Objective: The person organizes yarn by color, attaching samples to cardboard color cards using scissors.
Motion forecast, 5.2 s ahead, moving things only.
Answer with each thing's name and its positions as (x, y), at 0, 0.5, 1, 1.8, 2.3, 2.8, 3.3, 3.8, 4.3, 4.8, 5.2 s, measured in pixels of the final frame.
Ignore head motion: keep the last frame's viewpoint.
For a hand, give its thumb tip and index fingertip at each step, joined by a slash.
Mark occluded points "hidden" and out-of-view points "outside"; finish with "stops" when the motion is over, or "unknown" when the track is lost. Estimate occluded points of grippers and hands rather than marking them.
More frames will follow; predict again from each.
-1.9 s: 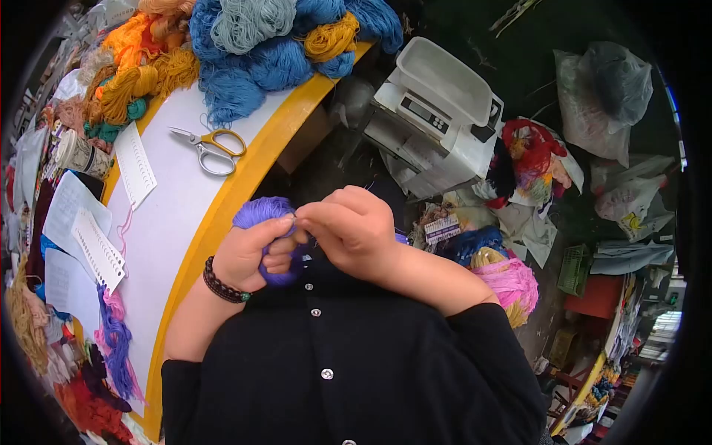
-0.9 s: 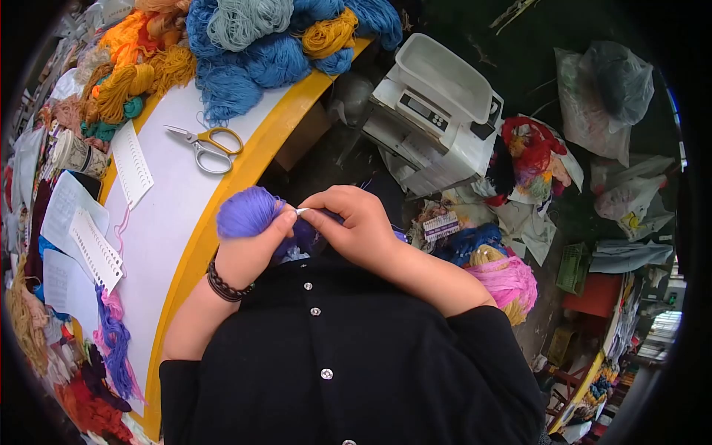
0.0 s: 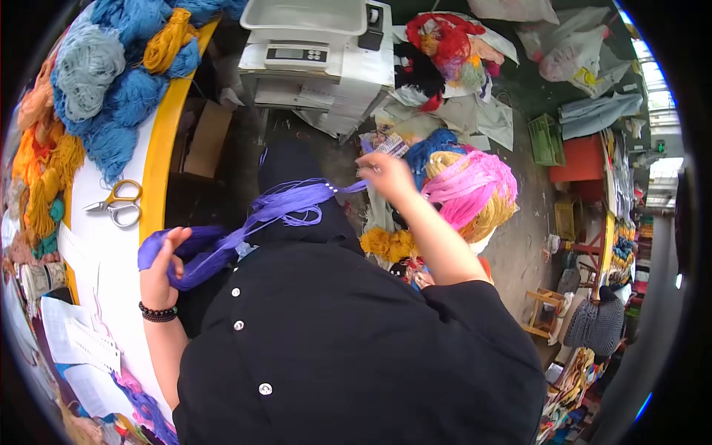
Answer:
large purple yarn skein: (184, 251) (136, 256) (130, 254) (211, 238) (204, 258) (160, 301) (89, 302) (160, 415) (120, 398) outside outside
thin purple yarn bundle: (300, 200) (339, 205) (565, 223) (571, 167) (481, 194) (481, 194) hidden hidden hidden hidden hidden
white punched card with purple stripe: (79, 257) (79, 257) (79, 257) (79, 257) (79, 257) (79, 257) (79, 257) (79, 257) (79, 257) (77, 257) (98, 263)
right hand: (367, 173)/(366, 160) (371, 206)/(366, 199) (625, 260)/(625, 236) (632, 190)/(635, 191) (390, 196)/(396, 174) (156, 290)/(163, 305) (77, 340)/(51, 340) (194, 419)/(177, 424) (139, 411)/(121, 409) (91, 326)/(80, 307) (115, 314)/(99, 297)

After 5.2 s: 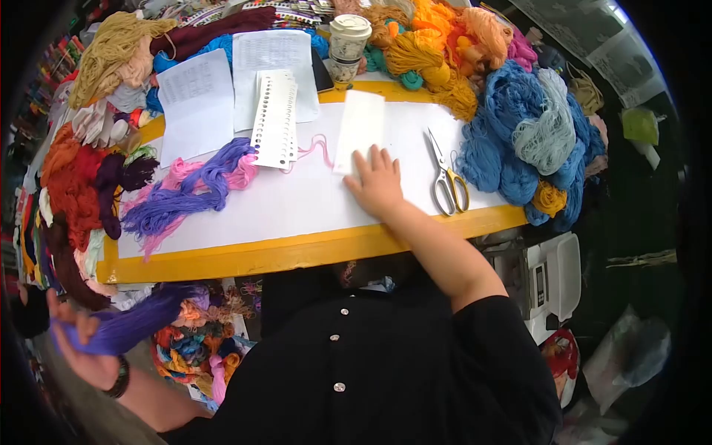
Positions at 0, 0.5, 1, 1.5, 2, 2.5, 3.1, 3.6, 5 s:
large purple yarn skein: (128, 323) (297, 230) (301, 229) (307, 232) (309, 231) (305, 221) (310, 226) (307, 222) (272, 250)
white punched card with purple stripe: (359, 131) (343, 173) (339, 175) (335, 181) (341, 183) (352, 184) (343, 181) (345, 173) hidden
left hand: (58, 325)/(51, 291) (314, 195)/(317, 186) (328, 193)/(325, 191) (337, 196)/(333, 207) (339, 198)/(335, 207) (343, 208)/(339, 198) (342, 199)/(340, 203) (340, 207)/(340, 198) (305, 256)/(310, 220)
right hand: (349, 179)/(359, 153) (371, 186)/(367, 187) (363, 189)/(361, 194) (367, 198)/(364, 202) (382, 199)/(377, 197) (390, 190)/(390, 190) (373, 194)/(365, 197) (364, 191)/(361, 191) (309, 241)/(310, 251)

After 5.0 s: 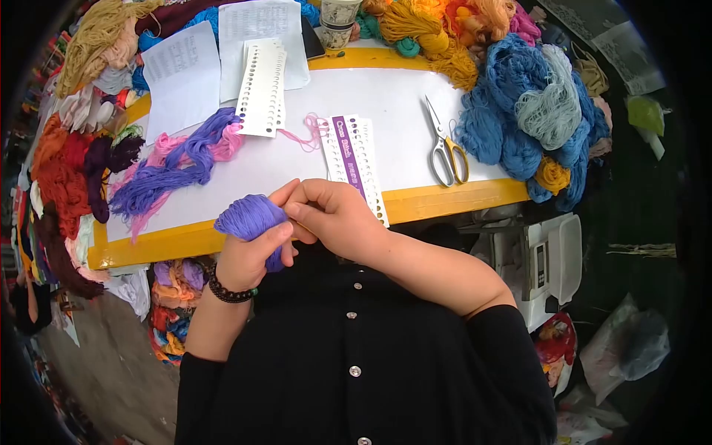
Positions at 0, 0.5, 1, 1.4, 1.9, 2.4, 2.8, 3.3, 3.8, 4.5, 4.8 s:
large purple yarn skein: (251, 220) (261, 214) (269, 210) (269, 212) (200, 224) (270, 176) (287, 169) (282, 164) (285, 161) (229, 176) (280, 155)
white punched card with purple stripe: (347, 161) (347, 161) (347, 161) (347, 161) (347, 161) (356, 165) (360, 170) (360, 177) (357, 170) (379, 82) (376, 84)
single purple yarn strand: hidden hidden hidden (295, 205) (496, 148) (412, 155) (410, 157) (398, 154) (349, 132) (278, 107) (278, 107)
left hand: (287, 226)/(293, 187) (294, 216)/(301, 182) (302, 215)/(308, 177) (300, 219)/(309, 182) (179, 181)/(187, 153) (288, 127)/(293, 123) (320, 127)/(319, 124) (316, 124)/(312, 117) (331, 133)/(325, 120) (213, 127)/(220, 119) (320, 151)/(327, 128)
right hand: (290, 209)/(292, 221) (297, 204)/(297, 211) (303, 195)/(303, 209) (316, 192)/(318, 203) (544, 97)/(538, 96) (337, 122)/(336, 115) (339, 126)/(340, 120) (337, 128)/(338, 122) (373, 123)/(354, 106) (394, 111)/(399, 113) (321, 144)/(320, 145)

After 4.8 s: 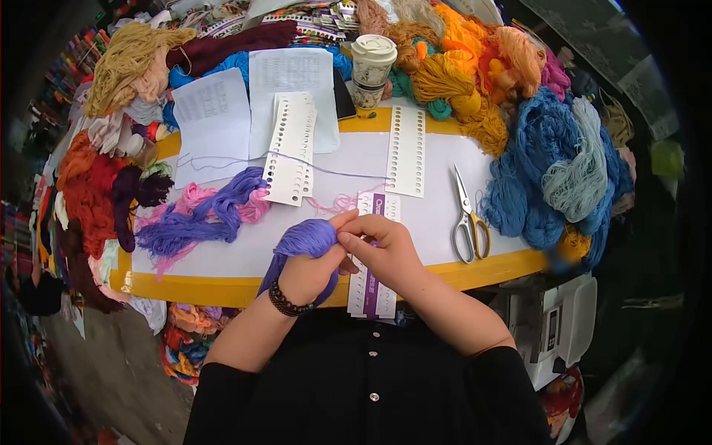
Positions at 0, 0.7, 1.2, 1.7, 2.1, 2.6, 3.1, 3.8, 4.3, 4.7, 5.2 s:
large purple yarn skein: (305, 243) (314, 247) (217, 266) (315, 245) (318, 242) (304, 228) (308, 234) (241, 268) (277, 255) (297, 262) (238, 270)
white punched card with purple stripe: (375, 258) (375, 258) (375, 258) (383, 259) (383, 261) (378, 262) (374, 268) (437, 213) (406, 155) stops
single purple yarn strand: hidden (350, 245) (504, 228) (435, 222) (435, 223) (439, 229) (444, 234) (312, 194) (306, 179) stops
left hand: (344, 244)/(352, 216) (352, 255)/(361, 223) (210, 224)/(216, 203) (351, 207)/(354, 204) (355, 207)/(355, 202) (352, 209)/(349, 194) (367, 217)/(368, 196) (217, 202)/(217, 187) (320, 250)/(328, 226) (342, 268)/(354, 236) (243, 247)/(262, 231)
right hand: (345, 238)/(343, 236) (358, 243)/(355, 247) (580, 189)/(577, 184) (374, 209)/(372, 214) (374, 208)/(371, 217) (368, 209)/(369, 215) (375, 208)/(375, 204) (413, 205)/(409, 196) (356, 238)/(358, 233) (349, 255)/(348, 259) (554, 205)/(549, 202)

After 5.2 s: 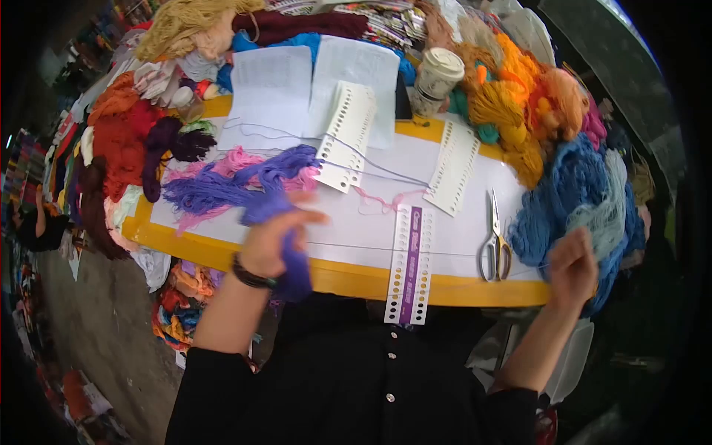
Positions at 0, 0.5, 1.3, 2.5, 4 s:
large purple yarn skein: (284, 239) (343, 238) (344, 223) (233, 240) (226, 346)
white punched card with purple stripe: (409, 265) (419, 267) (416, 267) (456, 171) (452, 170)
single purple yarn strand: (445, 254) (465, 244) (469, 247) (360, 179) (360, 179)
left hand: (297, 217)/(316, 206) (390, 207)/(392, 209) (400, 209)/(399, 196) (221, 199)/(230, 183) (192, 325)/(191, 334)
right hand: (580, 238)/(577, 235) (412, 220)/(408, 227) (413, 217)/(412, 221) (453, 214)/(458, 218) (255, 423)/(233, 400)

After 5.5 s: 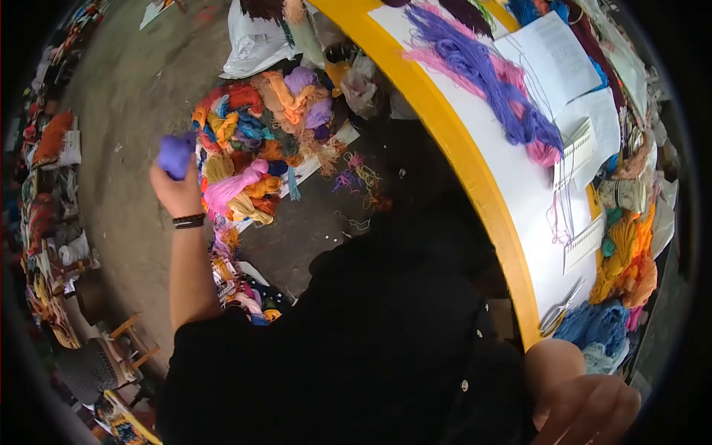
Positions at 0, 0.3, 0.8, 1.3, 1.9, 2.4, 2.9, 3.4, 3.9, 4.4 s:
large purple yarn skein: (176, 156) (226, 169) stops
white punched card with purple stripe: (583, 245) (583, 245) (583, 245) (583, 245) (587, 244) (580, 262) hidden hidden hidden hidden
light blue yarn skein: (603, 358) (603, 358) (603, 358) (603, 358) (603, 358) (603, 358) (603, 373) (640, 377) (651, 351) (666, 184)
left hand: (192, 158)/(169, 153) (262, 240)/(247, 222) (387, 153)/(391, 146) (593, 237)/(592, 221) (586, 243)/(581, 241) (574, 253)/(587, 239) (533, 207)/(545, 195) (536, 203)/(544, 201) unknown

